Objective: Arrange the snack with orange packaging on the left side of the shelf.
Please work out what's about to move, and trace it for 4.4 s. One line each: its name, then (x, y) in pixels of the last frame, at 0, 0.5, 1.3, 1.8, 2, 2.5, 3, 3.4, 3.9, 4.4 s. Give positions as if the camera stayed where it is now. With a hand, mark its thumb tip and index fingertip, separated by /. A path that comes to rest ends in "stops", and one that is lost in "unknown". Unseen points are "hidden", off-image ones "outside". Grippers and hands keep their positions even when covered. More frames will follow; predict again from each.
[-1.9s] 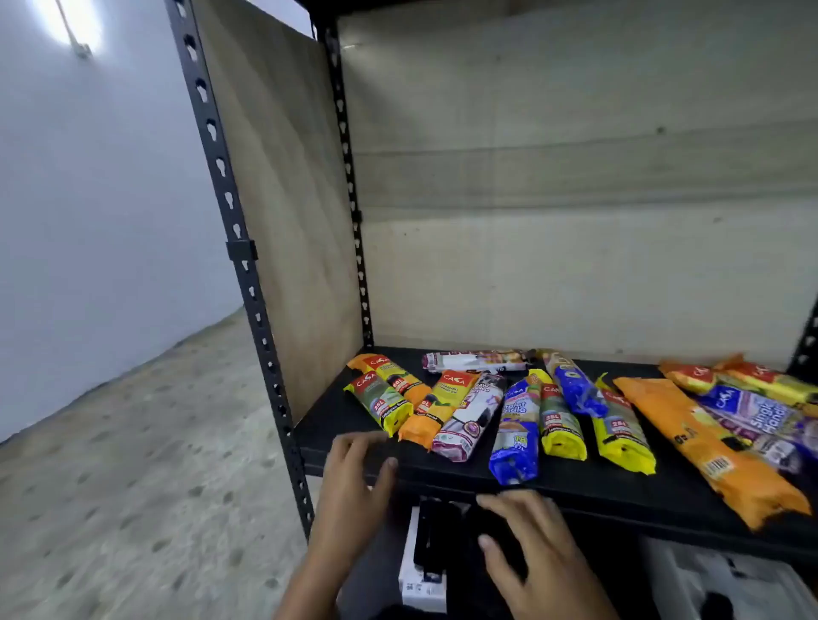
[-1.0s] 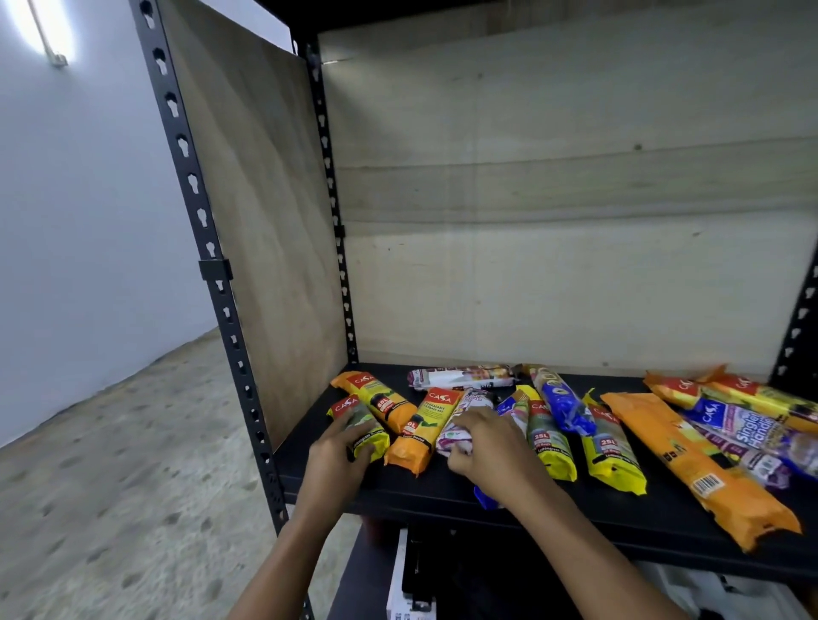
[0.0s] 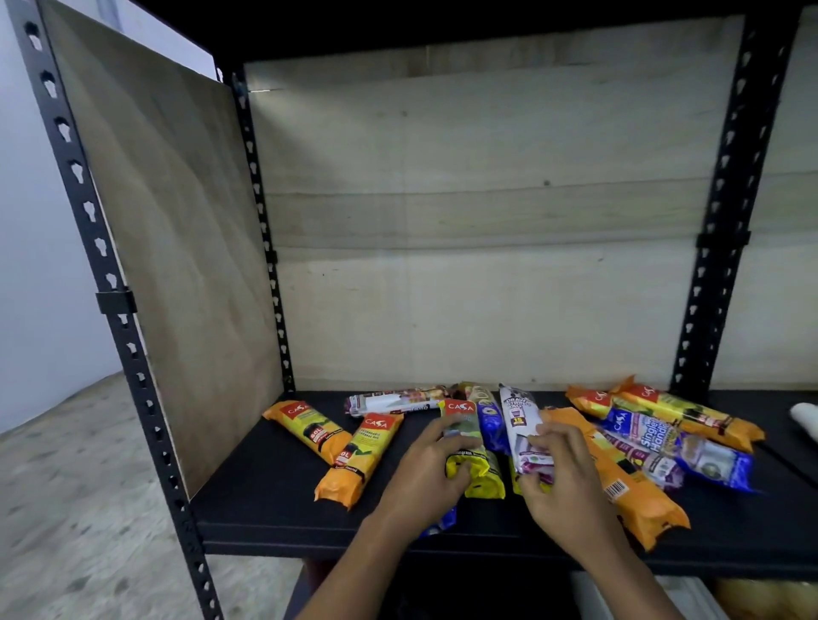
orange Casa packet: (311, 428) (311, 428) (305, 424) (293, 459) (279, 459) (277, 456) (265, 472) stops
orange Casa packet: (360, 456) (360, 456) (356, 455) (336, 468) (307, 476) (304, 472) (313, 474) stops
orange packet with barcode: (616, 474) (616, 474) (616, 474) (616, 474) (616, 474) (616, 474) (616, 474) (616, 474) (616, 474) (601, 467)
left hand: (469, 460)/(481, 438) (435, 441)/(440, 417) (337, 439)/(336, 429) (297, 478)/(291, 475) (276, 488)/(280, 465) (273, 482)/(283, 472) (375, 458)/(381, 445) (464, 453)/(470, 432) (626, 470)/(620, 439) (698, 544)/(657, 467)
right hand: (525, 475)/(528, 448) (476, 479)/(463, 419) (326, 495)/(348, 449) (319, 505)/(330, 468) (288, 514)/(300, 476) (277, 507)/(294, 472) (394, 457)/(396, 434) (511, 454)/(508, 431) (648, 444)/(646, 427) (675, 405)/(667, 398)

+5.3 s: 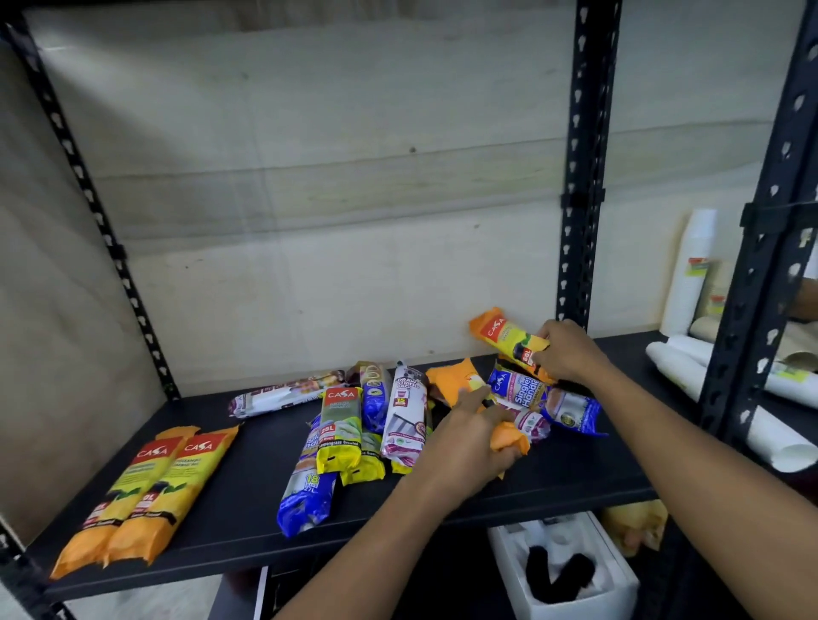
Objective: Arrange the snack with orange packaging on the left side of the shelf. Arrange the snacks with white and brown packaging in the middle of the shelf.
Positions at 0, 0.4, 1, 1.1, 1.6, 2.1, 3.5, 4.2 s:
orange packet with barcode: (477, 405) (410, 388) (180, 463) (154, 470) (136, 480) (126, 484) (108, 493) (108, 493)
orange Casa packet: (514, 344) (449, 346) (262, 443) (242, 459) (220, 483) (205, 490) stops
left hand: (516, 446)/(509, 408) (435, 445)/(439, 403) (198, 523)/(204, 485) (169, 531)/(176, 494) (128, 541)/(147, 502) (131, 543)/(148, 500) (447, 417)/(448, 393) (476, 406)/(465, 387)
right hand: (536, 356)/(541, 340) (454, 358)/(469, 345) (249, 459)/(264, 424) (223, 474)/(241, 444) (185, 498)/(219, 472) (165, 511)/(202, 481) (489, 381)/(492, 372) (556, 378)/(559, 350)

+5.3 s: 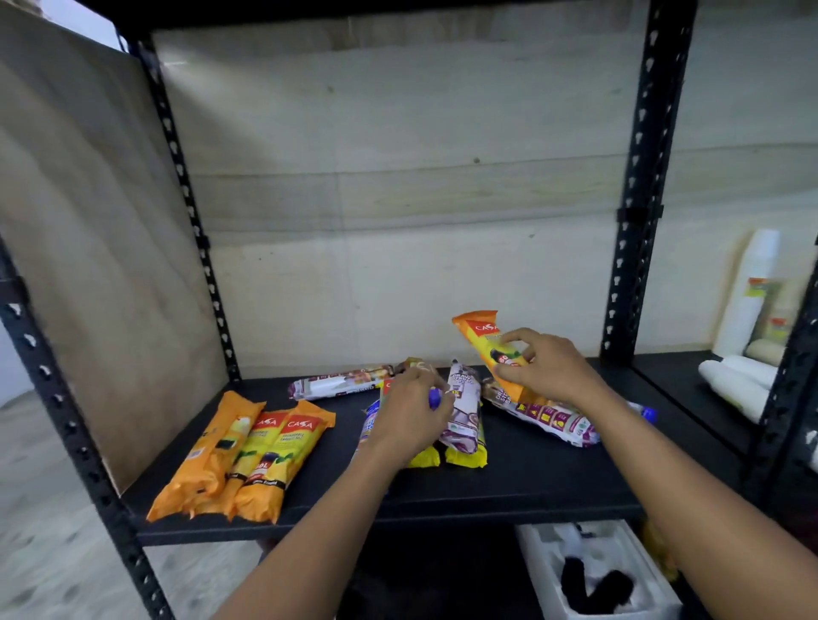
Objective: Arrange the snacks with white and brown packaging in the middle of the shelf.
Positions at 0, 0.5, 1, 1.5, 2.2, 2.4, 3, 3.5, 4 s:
orange Casa packet: (495, 355) (365, 405) (267, 449) (257, 458) stops
yellow and grey Casa packet: (397, 416) (397, 416) (397, 416) (397, 416) (397, 416) (397, 416) (399, 418) (397, 412) (513, 398)
blue Casa packet: (371, 428) (371, 428) (371, 428) (371, 428) (371, 428) (371, 428) (371, 455) (370, 439) (458, 406)
left hand: (449, 392)/(445, 388) (303, 421)/(303, 414) (236, 435)/(239, 428) (245, 431)/(241, 419) (366, 430)/(365, 406) (407, 431)/(403, 394) (398, 472)/(369, 391) (391, 473)/(376, 434) (491, 455)/(457, 396)
right hand: (494, 368)/(499, 341) (351, 397)/(360, 378) (250, 445)/(272, 420) (268, 438)/(266, 424) (418, 396)/(414, 377) (444, 428)/(457, 391) (404, 449)/(410, 385) (399, 442)/(386, 397) (521, 435)/(511, 393)

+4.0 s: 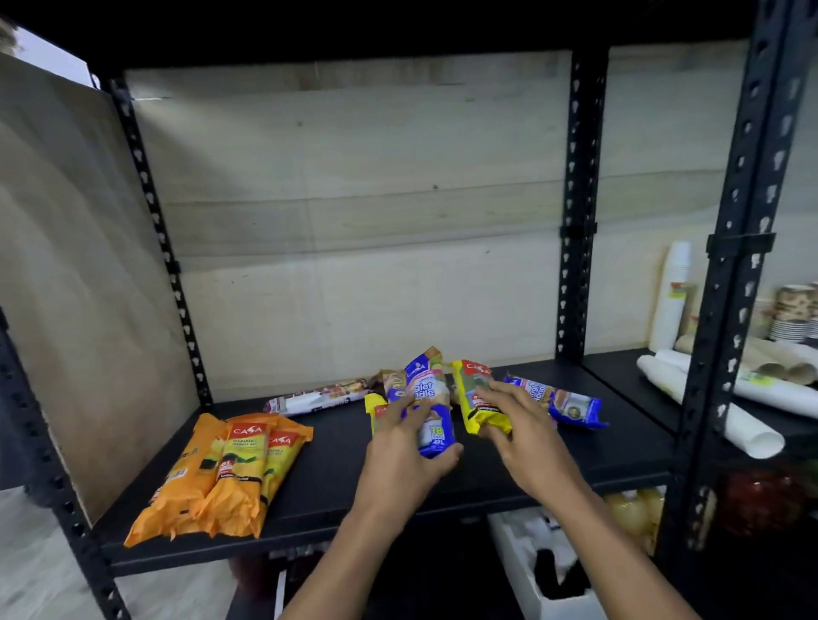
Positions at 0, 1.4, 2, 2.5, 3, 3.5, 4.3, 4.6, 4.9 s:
yellow and grey Casa packet: (479, 396) (598, 435) stops
white and maroon packet: (431, 404) (431, 404) (440, 396) (438, 402) (425, 385) (336, 423) (313, 458) stops
white and maroon packet: (505, 411) (505, 411) (495, 404) (494, 404) (488, 359) (391, 422) (349, 456) (348, 462) (350, 455)
blue Casa packet: (431, 403) (499, 451) stops
left hand: (462, 446)/(429, 396) (518, 446)/(499, 425) (455, 440)/(462, 399) (455, 443)/(451, 402) (437, 419)/(435, 389) (352, 460)/(343, 424) (324, 509)/(326, 464) (315, 509)/(326, 461) (329, 459)/(331, 439)
right hand: (488, 428)/(477, 390) (542, 438)/(565, 415) (517, 421)/(512, 389) (514, 428)/(510, 394) (498, 385)/(500, 353) (391, 429)/(396, 403) (326, 467)/(342, 448) (329, 463)/(342, 447) (379, 441)/(379, 424)

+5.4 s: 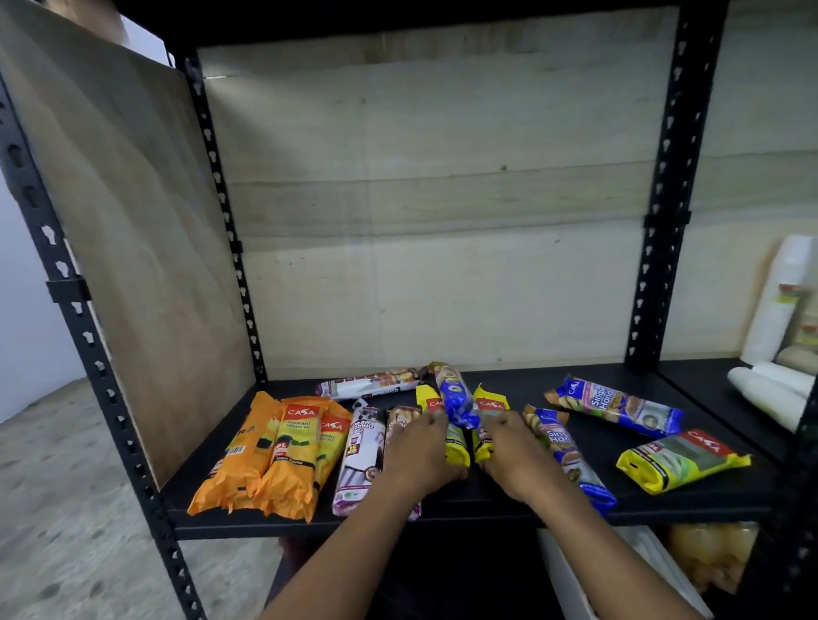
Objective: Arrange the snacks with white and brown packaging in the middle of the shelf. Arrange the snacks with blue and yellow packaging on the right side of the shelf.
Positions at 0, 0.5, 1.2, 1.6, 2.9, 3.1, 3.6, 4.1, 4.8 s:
yellow and grey Casa packet: (442, 426) (436, 410) (500, 374) (500, 384) stops
yellow and grey Casa packet: (489, 423) (510, 399) (539, 373) (533, 380) (539, 384) stops
white and maroon packet: (369, 384) (369, 384) (369, 384) (369, 384) (369, 381) (369, 379) (398, 368) (456, 450) (450, 446)
left hand: (465, 471)/(444, 411) (449, 429)/(440, 405) (506, 394)/(502, 375) (504, 410)/(504, 388) (383, 387)/(384, 368) (373, 382)/(387, 365) (386, 378)/(419, 351) (434, 451)/(472, 445) (475, 484)/(466, 454)
right hand: (482, 459)/(481, 413) (521, 413)/(514, 394) (538, 377)/(536, 364) (529, 392)/(527, 380) (458, 416)/(452, 400) (459, 417)/(453, 401) (477, 402)/(468, 400) (491, 406)/(484, 413) (485, 421)/(484, 420)

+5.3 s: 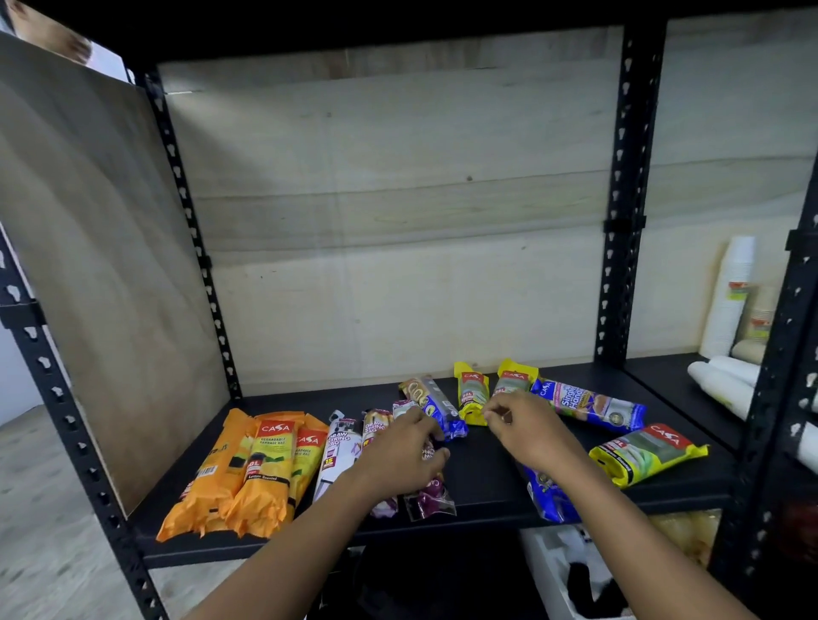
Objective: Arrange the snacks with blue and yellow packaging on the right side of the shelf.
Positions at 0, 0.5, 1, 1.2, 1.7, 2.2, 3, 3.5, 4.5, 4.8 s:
blue Casa packet: (543, 476) (539, 466) (535, 465) (533, 463) (499, 460) (492, 450) (498, 453) stops
blue Casa packet: (435, 407) (439, 406) (437, 408) (442, 410) (453, 437) (456, 446) (446, 435) stops
blue Casa packet: (587, 404) (587, 404) (587, 404) (587, 404) (587, 404) (587, 404) (577, 401) (572, 404) (547, 457) (540, 459)
left hand: (449, 449)/(440, 437) (449, 430)/(448, 390) (441, 425)/(449, 399) (445, 426)/(455, 402) (456, 462)/(467, 419) (461, 473)/(473, 434) (518, 437)/(513, 423) (513, 436)/(507, 426) (509, 443)/(505, 434) (507, 441)/(502, 432)
right hand: (488, 410)/(484, 417) (527, 440)/(532, 413) (520, 448)/(530, 429) (525, 446)/(527, 427) (491, 440)/(491, 426) (484, 428)/(489, 416) (562, 405)/(569, 383) (577, 421)/(570, 385) (535, 442)/(536, 423) (522, 443)/(528, 429)

